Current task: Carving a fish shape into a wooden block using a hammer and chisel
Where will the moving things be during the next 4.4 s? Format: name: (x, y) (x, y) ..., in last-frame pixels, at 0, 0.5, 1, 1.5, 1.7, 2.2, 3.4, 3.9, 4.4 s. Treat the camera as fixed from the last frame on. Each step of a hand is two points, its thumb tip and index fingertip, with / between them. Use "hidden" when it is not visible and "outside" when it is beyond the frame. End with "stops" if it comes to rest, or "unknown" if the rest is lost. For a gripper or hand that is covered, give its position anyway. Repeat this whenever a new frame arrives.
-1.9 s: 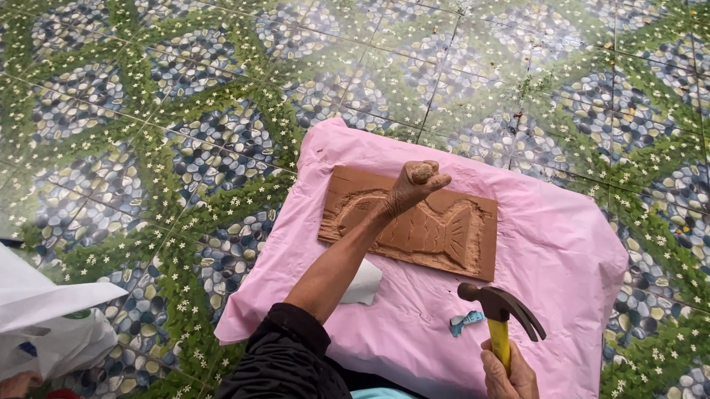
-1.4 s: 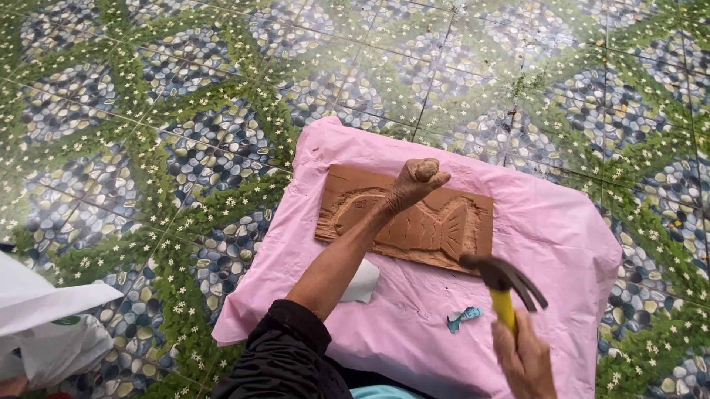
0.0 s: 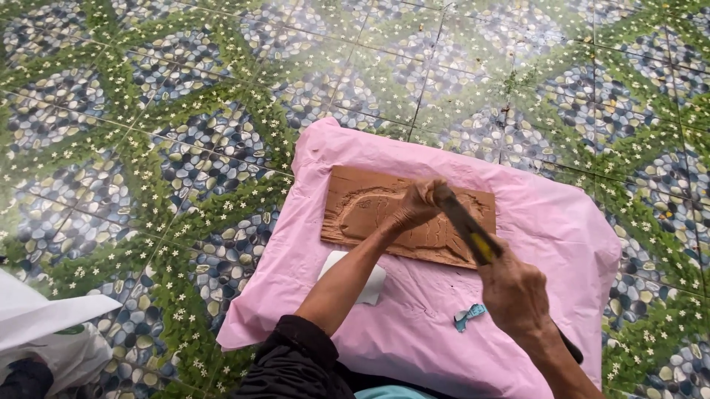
yellow-handled claw hammer: (481, 246) (487, 271) (550, 337) (532, 298) (507, 298) (505, 284) (443, 309) (436, 306) (431, 307)
wooden-handled chisel: (428, 193) (431, 204) (443, 218) (445, 215) (440, 215) (441, 211) (390, 153) (410, 139) (359, 167)
left hand: (454, 204)/(450, 196) (454, 213)/(442, 209) (459, 235)/(455, 222) (476, 232)/(453, 222) (472, 229)/(451, 221) (466, 227)/(453, 219) (386, 134)/(396, 129) (433, 132)/(429, 135) (387, 166)/(379, 162)
right hand: (480, 255)/(482, 239) (474, 265)/(469, 238) (526, 305)/(529, 291) (521, 295)/(529, 283) (514, 296)/(518, 287) (509, 290)/(509, 283) (445, 329)/(438, 330) (438, 323)/(434, 328) (430, 325)/(431, 329)

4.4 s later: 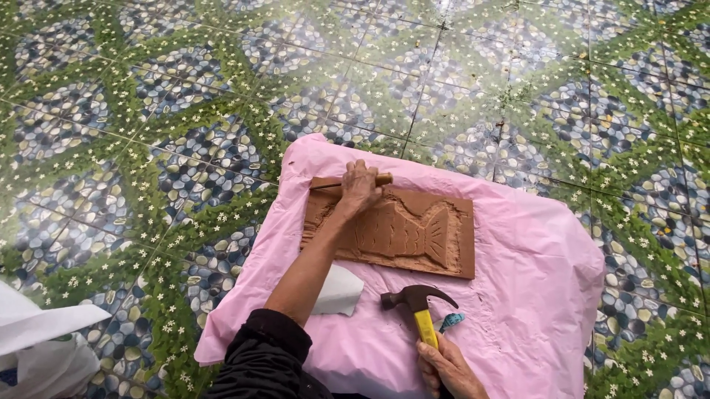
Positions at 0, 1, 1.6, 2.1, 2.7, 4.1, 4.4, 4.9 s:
yellow-handled claw hammer: (425, 325) (415, 330) (427, 338) (427, 338) (427, 337) (516, 327) (548, 252) (553, 205)
wooden-handled chisel: (355, 182) (296, 208) (298, 215) (317, 230) (376, 179) (437, 179) (445, 182) (448, 200)
wooden block with fish carving: (389, 227) (391, 223) (392, 225) (415, 246) (408, 249) stops
left hand: (382, 181)/(375, 177) (319, 206)/(307, 195) (328, 207)/(314, 204) (346, 228)/(334, 220) (397, 180)/(399, 165) (457, 185)/(452, 175) (466, 190)/(462, 172) (479, 189)/(467, 193)
right hand: (420, 344)/(422, 349) (433, 319)/(444, 312) (465, 242)/(480, 236) (488, 271)/(504, 263) (433, 355)/(443, 336) (518, 351)/(511, 343) (553, 286)/(529, 285) (533, 240)/(546, 231)

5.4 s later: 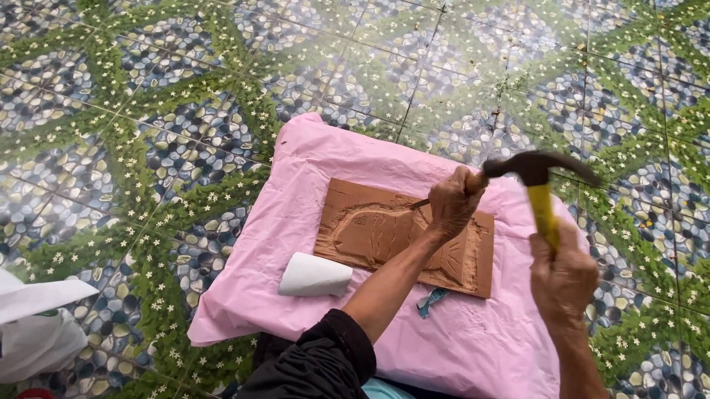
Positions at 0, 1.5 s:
yellow-handled claw hammer: (541, 211) (682, 267)
right hand: (545, 230)/(556, 217) (658, 247)/(669, 248)

